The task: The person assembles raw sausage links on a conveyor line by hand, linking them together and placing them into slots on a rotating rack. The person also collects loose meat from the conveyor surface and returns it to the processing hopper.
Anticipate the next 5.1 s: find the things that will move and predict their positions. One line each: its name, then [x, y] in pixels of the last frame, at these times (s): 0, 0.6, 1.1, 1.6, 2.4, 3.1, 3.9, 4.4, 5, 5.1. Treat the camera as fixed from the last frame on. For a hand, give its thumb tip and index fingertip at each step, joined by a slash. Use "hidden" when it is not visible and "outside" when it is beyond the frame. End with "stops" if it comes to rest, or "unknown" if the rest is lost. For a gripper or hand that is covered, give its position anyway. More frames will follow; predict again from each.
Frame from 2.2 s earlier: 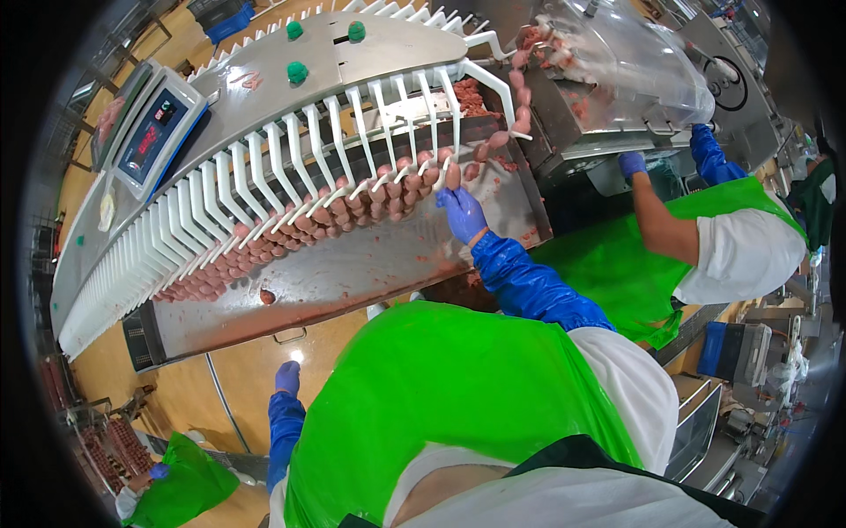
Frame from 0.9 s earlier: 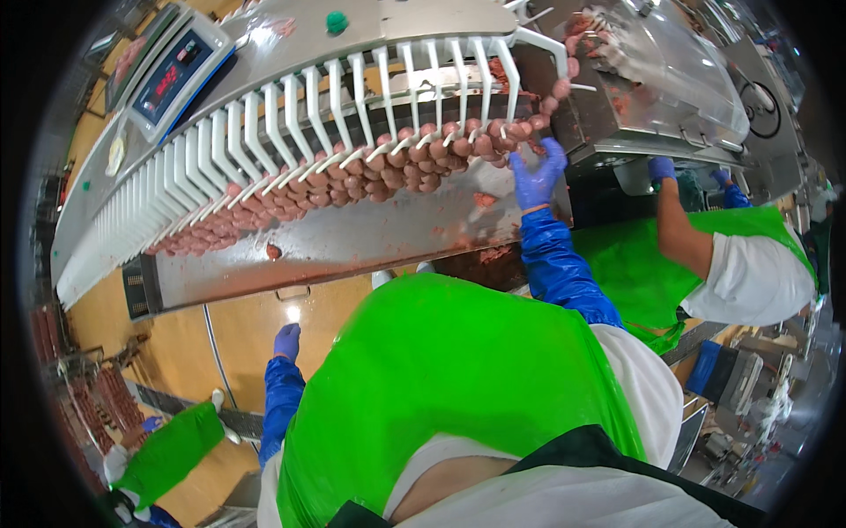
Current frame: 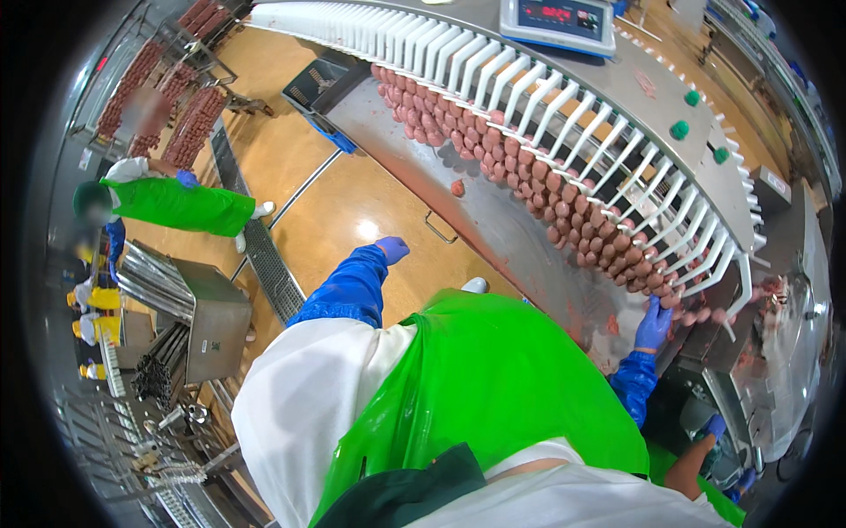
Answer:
long chain of sausage links: [529, 182] [517, 166] [543, 176] [562, 210] [542, 185] [571, 216] [568, 213] [558, 196] [559, 199] [571, 207]
left hand: [410, 250]/[406, 249] [412, 252]/[408, 250] [422, 258]/[418, 255] [423, 254]/[422, 252] [615, 336]/[607, 334] [660, 357]/[665, 349] [600, 311]/[600, 321] [623, 313]/[612, 298] [611, 323]/[609, 307] [609, 323]/[607, 307]
right hand: [658, 299]/[668, 291] [693, 310]/[711, 311] [698, 329]/[700, 324] [663, 319]/[658, 315] [614, 339]/[616, 337] [636, 353]/[639, 343] [637, 294]/[635, 283] [623, 310]/[621, 302] [608, 307]/[611, 295] [621, 302]/[626, 297]

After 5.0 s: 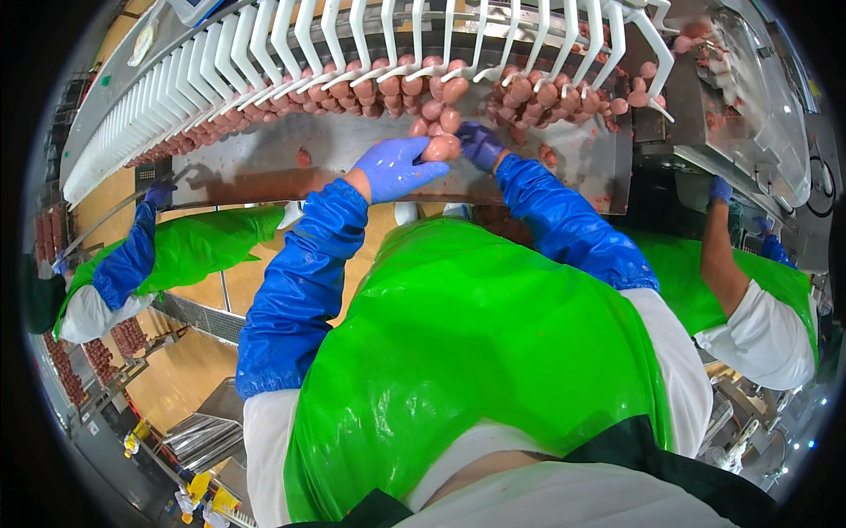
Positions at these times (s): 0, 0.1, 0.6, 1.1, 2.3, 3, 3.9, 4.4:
long chain of sausage links: [317, 100] [321, 100] [296, 109] stops
long chain of sausage links: [553, 102] [553, 102] [546, 110] [548, 101] [545, 106] [532, 99] [496, 96] [496, 96]
left hand: [436, 173]/[428, 156] [435, 174]/[428, 157] [484, 179]/[492, 161] [466, 140]/[468, 153] [458, 181]/[458, 177] [456, 176]/[460, 171] outside unknown
right hand: [457, 147]/[454, 132] [477, 129]/[482, 119] [498, 182]/[498, 174] [552, 148]/[555, 144] [464, 134]/[445, 129] [476, 132]/[457, 132] [518, 164]/[515, 154] [603, 200]/[608, 191]

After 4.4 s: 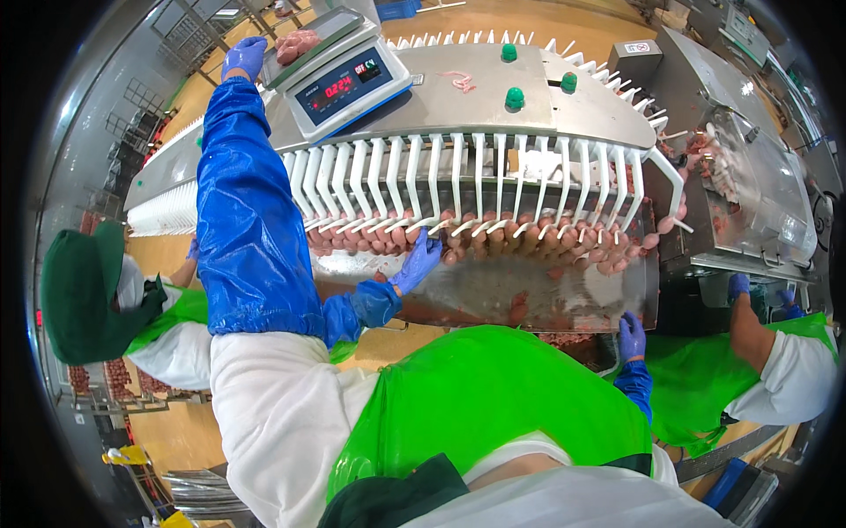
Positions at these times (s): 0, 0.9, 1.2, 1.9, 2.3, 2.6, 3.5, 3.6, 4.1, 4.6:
short string of pink sausages: [296, 46] [248, 31] [276, 174] [384, 238] hidden hidden hidden hidden hidden hidden
long chain of sausage links: [549, 243] [549, 243] [549, 243] [549, 243] [516, 239] [515, 238] [528, 246] [518, 245] [512, 234] [513, 234]
left hand: [262, 42]/[262, 40] [210, 0]/outside [213, 26]/[242, 9] [364, 226]/[358, 204] [436, 232]/[442, 219] [560, 331]/[575, 330] [585, 304]/[584, 298] [591, 292]/[584, 299] [595, 278]/[583, 294] [587, 285]/[583, 293]
right hand: [621, 322]/[626, 312] [615, 315]/[619, 304] [608, 287]/[608, 277] [615, 280]/[618, 269] [566, 275]/[569, 259] [529, 317]/[529, 303] [599, 280]/[602, 275] [602, 275]/[602, 270] [594, 265]/[600, 255] [600, 251]/[601, 247]

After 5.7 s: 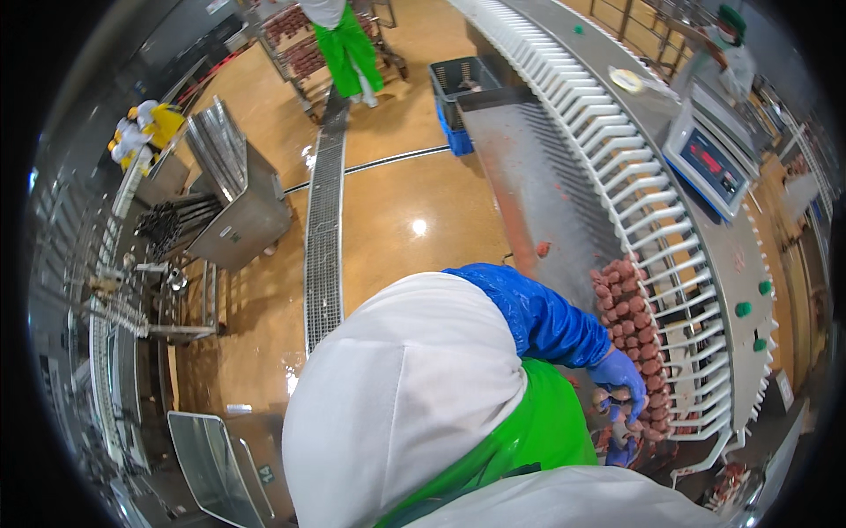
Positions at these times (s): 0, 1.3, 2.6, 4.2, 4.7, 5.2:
long chain of sausage links: [632, 343] [635, 363] [633, 358] [650, 382] stops
handful of loose meat scraps: hidden hidden [651, 449] [629, 450] hidden hidden
left hand: [631, 407]/[629, 420] [599, 439]/[599, 431] [582, 409]/[590, 408] [560, 315]/[562, 312] [584, 375]/[588, 367] [575, 372]/[580, 364]
right hand: [620, 438]/[628, 432] [607, 440]/[600, 434] [623, 428]/[625, 410] [620, 456]/[618, 462] [693, 419]/[694, 422] [690, 420]/[693, 421]

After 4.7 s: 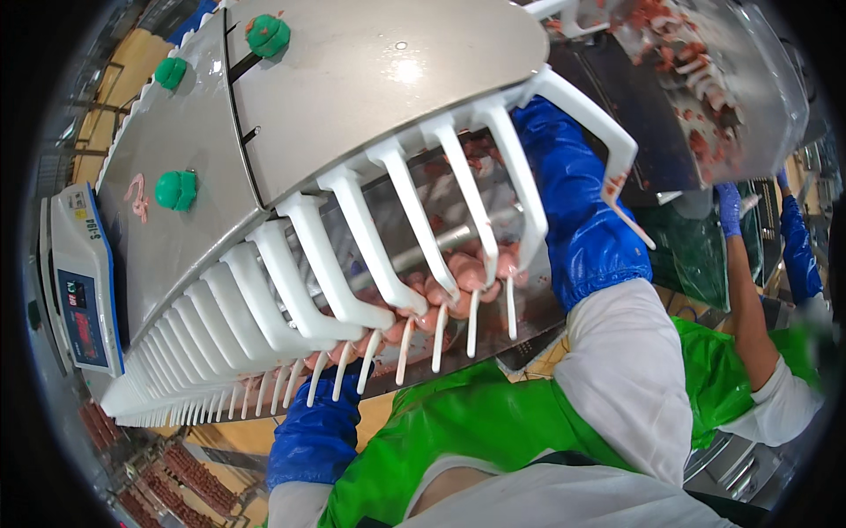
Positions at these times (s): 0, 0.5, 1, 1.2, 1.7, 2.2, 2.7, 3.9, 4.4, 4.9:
left hand: [421, 304]/[412, 286] [416, 328]/[407, 308] [415, 323]/[406, 301] [414, 324]/[405, 300] [413, 324]/[405, 299] [397, 296]/[389, 270] [442, 301]/[439, 275] [371, 346]/[367, 323] [322, 398]/[320, 386] [325, 393]/[327, 383]
right hand: [489, 69]/[494, 64] [489, 74]/[492, 66] [492, 98]/[493, 86] [498, 111]/[498, 98] [500, 123]/[499, 108] [478, 191]/[478, 178] [463, 283]/[455, 277] [602, 222]/[597, 208] [623, 119]/[600, 101] [642, 108]/[631, 104]

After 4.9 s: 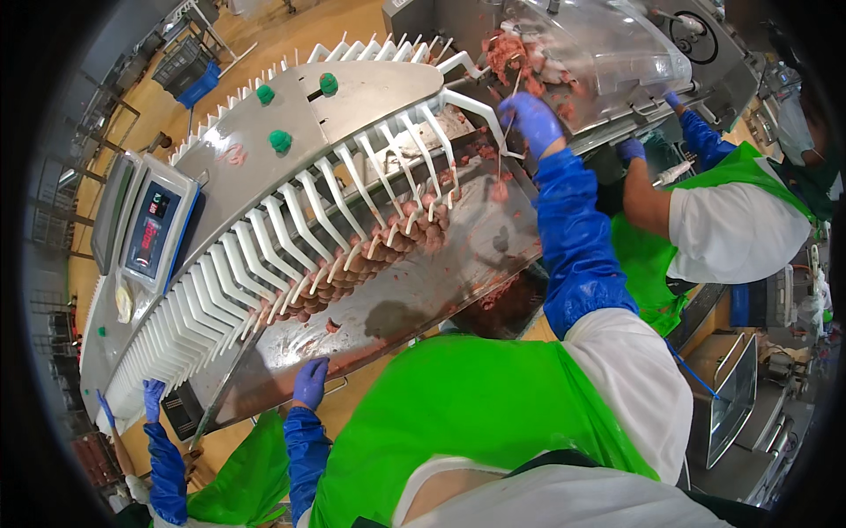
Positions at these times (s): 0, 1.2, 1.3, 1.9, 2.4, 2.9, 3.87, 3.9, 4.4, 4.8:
clump of raw meat and casing: [505, 54] [505, 54] [505, 54] [511, 47] [507, 45] [524, 49] [509, 62] [508, 61] [519, 18] outside
left hand: [323, 365]/[325, 360] [340, 358]/[342, 355] [338, 359]/[340, 355] [324, 375]/[325, 373] [338, 385]/[340, 386] [328, 383]/[331, 383] [329, 431]/[332, 434] [329, 430]/[333, 433] [334, 415]/[338, 417] [341, 409]/[345, 411]
right hand: [507, 106]/[502, 108] [515, 208]/[511, 207] [512, 213]/[513, 210] [516, 59]/[529, 33] [507, 71]/[516, 56] [508, 110]/[508, 112] [502, 74]/[488, 78] [501, 74]/[487, 76] outside/[518, 4] outside

